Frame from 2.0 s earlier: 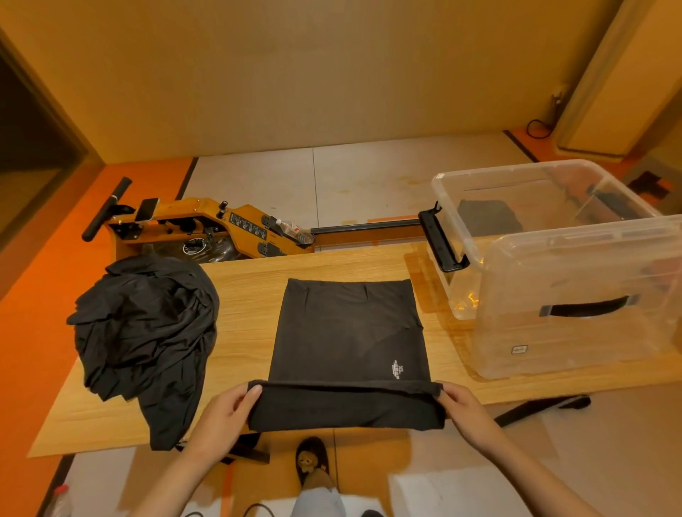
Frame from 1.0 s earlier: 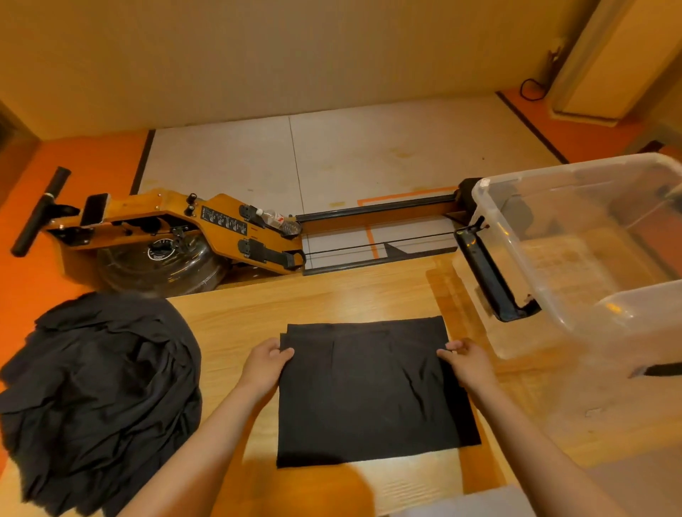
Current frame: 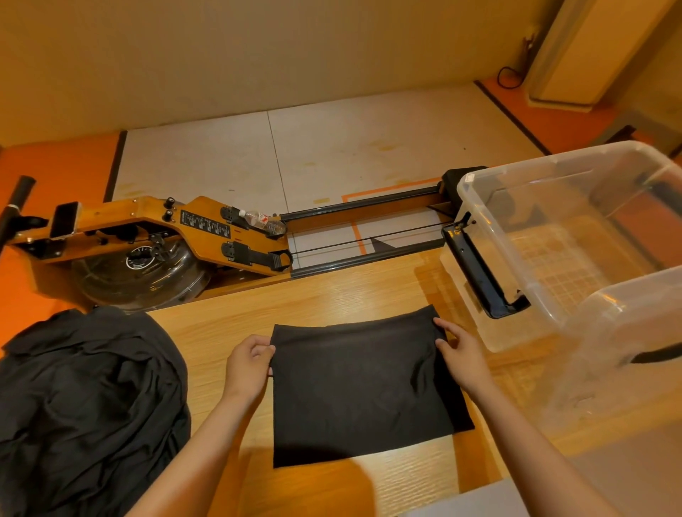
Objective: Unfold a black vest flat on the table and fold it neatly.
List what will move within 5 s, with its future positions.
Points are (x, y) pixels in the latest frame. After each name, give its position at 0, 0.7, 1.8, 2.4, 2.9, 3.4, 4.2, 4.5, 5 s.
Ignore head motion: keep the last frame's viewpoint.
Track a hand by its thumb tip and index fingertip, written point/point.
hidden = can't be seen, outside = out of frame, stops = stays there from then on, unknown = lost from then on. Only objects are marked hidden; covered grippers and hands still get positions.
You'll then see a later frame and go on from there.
black vest: (364, 386) (357, 385) (348, 375) (348, 427) (352, 430) (402, 470) (342, 392) (330, 365) (332, 376)
left hand: (268, 346)/(276, 346) (309, 406)/(296, 377) (318, 490)/(294, 432) outside (279, 505)/(295, 482) (245, 443)/(268, 445) (271, 310)/(276, 312) (265, 284)/(270, 284) (265, 323)/(271, 314)
right hand: (437, 339)/(435, 315) (381, 411)/(387, 379) outside/(355, 440) (451, 510)/(392, 479) (431, 441)/(409, 419) (497, 354)/(489, 378) (374, 292)/(363, 296) (360, 266)/(352, 268) (375, 305)/(365, 299)

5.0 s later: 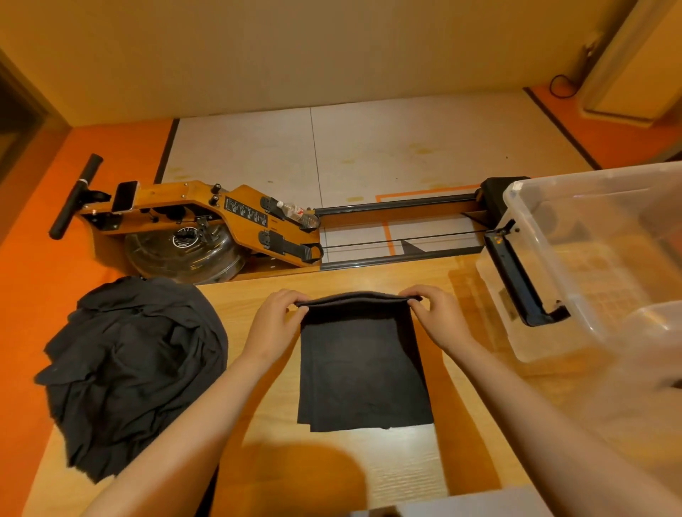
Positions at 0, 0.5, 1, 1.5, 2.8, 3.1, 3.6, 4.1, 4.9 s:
black vest: (362, 362) (362, 374) (363, 378) (364, 382) (359, 376) (364, 378) (366, 375) (371, 396) (376, 441)
left hand: (304, 306)/(310, 298) (302, 406)/(310, 398) (309, 412)/(312, 399) (301, 393)/(304, 390) (357, 376)/(351, 340) (366, 382)/(334, 348) (352, 397)/(341, 363) (360, 445)/(355, 385) (339, 507)/(363, 472)
right hand: (409, 301)/(399, 294) (424, 394)/(411, 378) (422, 386)/(411, 374) (426, 377)/(416, 365) (362, 373)/(374, 348) (360, 346)/(354, 316) (374, 393)/(370, 359) (393, 463)/(389, 387) (433, 505)/(402, 463)

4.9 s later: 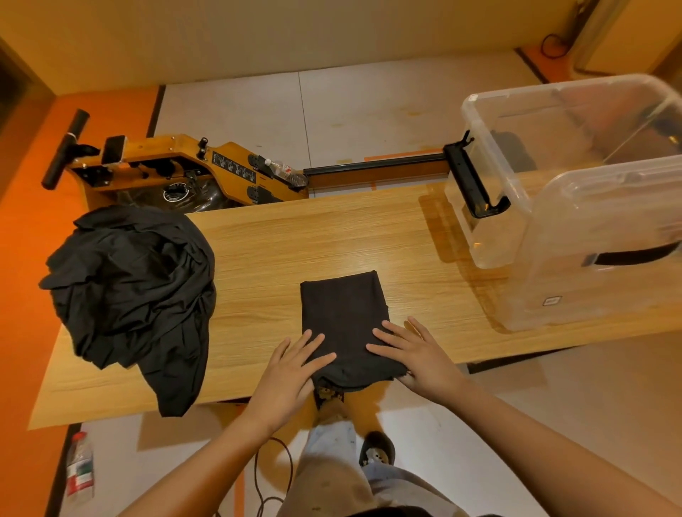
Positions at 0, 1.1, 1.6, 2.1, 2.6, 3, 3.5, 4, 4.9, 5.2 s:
black vest: (346, 330) (341, 303) (338, 306) (339, 306) (337, 306) (334, 307) (341, 301) (406, 252) (430, 219) (430, 212)
left hand: (313, 380)/(335, 354) (293, 282)/(301, 299) (303, 302)/(300, 314) (298, 296)/(293, 305) (327, 313)/(319, 300) (316, 308)/(303, 285) (332, 312)/(327, 299) (391, 240)/(409, 212) (409, 214)/(417, 192) (379, 229)/(382, 199)
right hand: (396, 381)/(369, 347) (367, 277)/(379, 287) (368, 278)/(377, 287) (383, 271)/(384, 278) (344, 302)/(338, 284) (352, 287)/(353, 259) (351, 298)/(343, 276) (406, 256)/(419, 238) (415, 238)/(424, 216) (413, 240)/(427, 211)

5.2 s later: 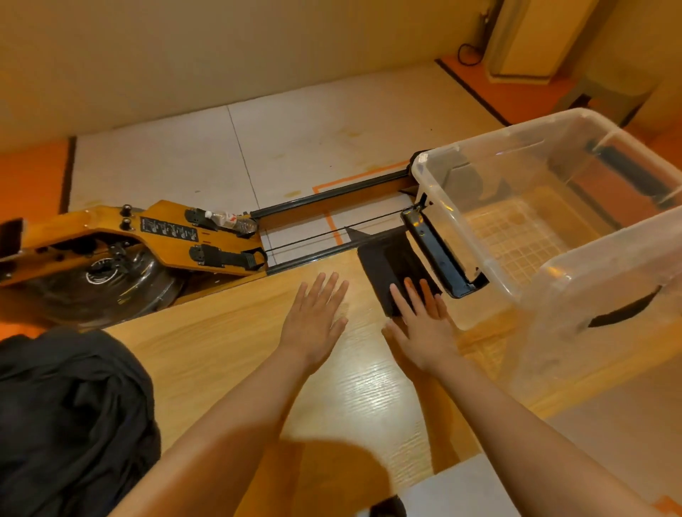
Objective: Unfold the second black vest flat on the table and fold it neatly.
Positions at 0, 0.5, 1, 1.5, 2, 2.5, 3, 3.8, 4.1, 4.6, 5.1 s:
black vest: hidden hidden hidden outside (37, 396) (200, 302) (268, 378) (263, 361) (241, 345) (225, 304) (166, 205)
left hand: (346, 312)/(344, 277) (244, 412)/(225, 370) (68, 430)/(37, 391) outside (1, 347)/(2, 319) (43, 211)/(56, 254) (212, 383)/(198, 354) (178, 395)/(173, 398) (128, 355)/(128, 352) (26, 255)/(25, 251) outside
right hand: (387, 317)/(395, 282) (277, 402)/(272, 347) (83, 433)/(92, 377) (20, 420)/(30, 415) outside (214, 145)/(210, 150) (258, 367)/(256, 353) (278, 341)/(280, 347) (281, 286)/(281, 283) (316, 201)/(307, 201) outside

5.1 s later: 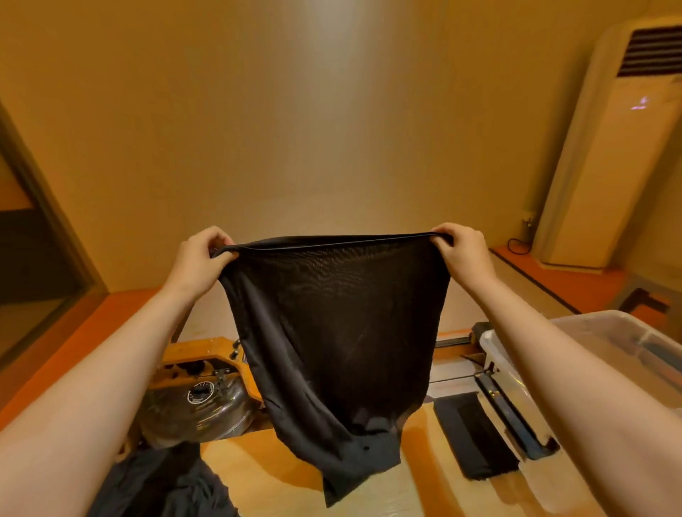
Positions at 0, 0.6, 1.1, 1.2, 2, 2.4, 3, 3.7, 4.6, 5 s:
black vest: (341, 346) (324, 276) (331, 305) (333, 315) (328, 330) (338, 313) (368, 399) outside outside outside
left hand: (232, 252)/(231, 251) (209, 180)/(211, 178) (203, 216)/(210, 209) (206, 224)/(214, 219) (217, 250)/(226, 245) (210, 222)/(215, 214) (220, 395)/(222, 380) outside outside outside
right hand: (436, 235)/(430, 233) (429, 165)/(429, 168) (436, 191)/(432, 194) (438, 197)/(433, 199) (431, 231)/(428, 225) (441, 195)/(436, 191) (484, 347)/(478, 335) outside outside outside

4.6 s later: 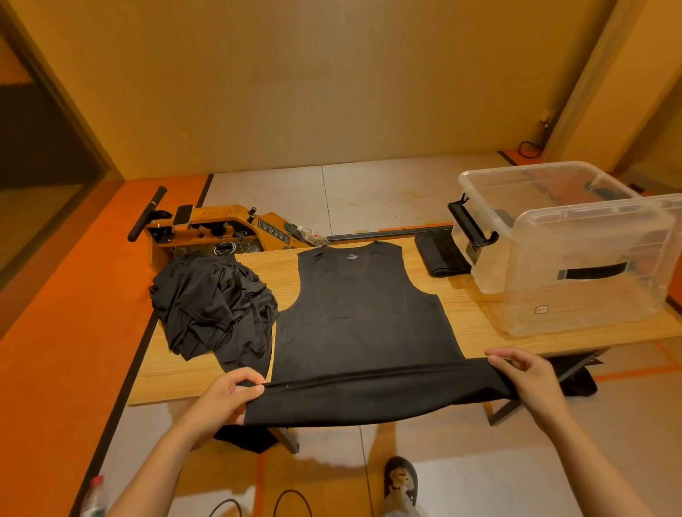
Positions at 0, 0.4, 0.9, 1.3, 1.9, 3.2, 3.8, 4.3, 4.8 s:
black vest: (364, 339) (363, 334) (363, 300) (360, 300) (351, 302) (348, 297) (354, 301) (355, 291) (347, 226)
left hand: (263, 388)/(265, 392) (261, 370)/(263, 374) (266, 268)/(268, 269) (283, 278)/(282, 279) (313, 251)/(314, 250) (296, 251)/(298, 248) (293, 271)/(290, 269) (285, 266)/(285, 264) (264, 175)/(265, 172)
right hand: (489, 359)/(483, 351) (484, 345)/(480, 338) (447, 251)/(443, 245) (420, 252)/(418, 252) (334, 275)/(333, 271) (348, 253)/(347, 250) (408, 266)/(410, 262) (419, 249)/(418, 248) (426, 163)/(425, 163)

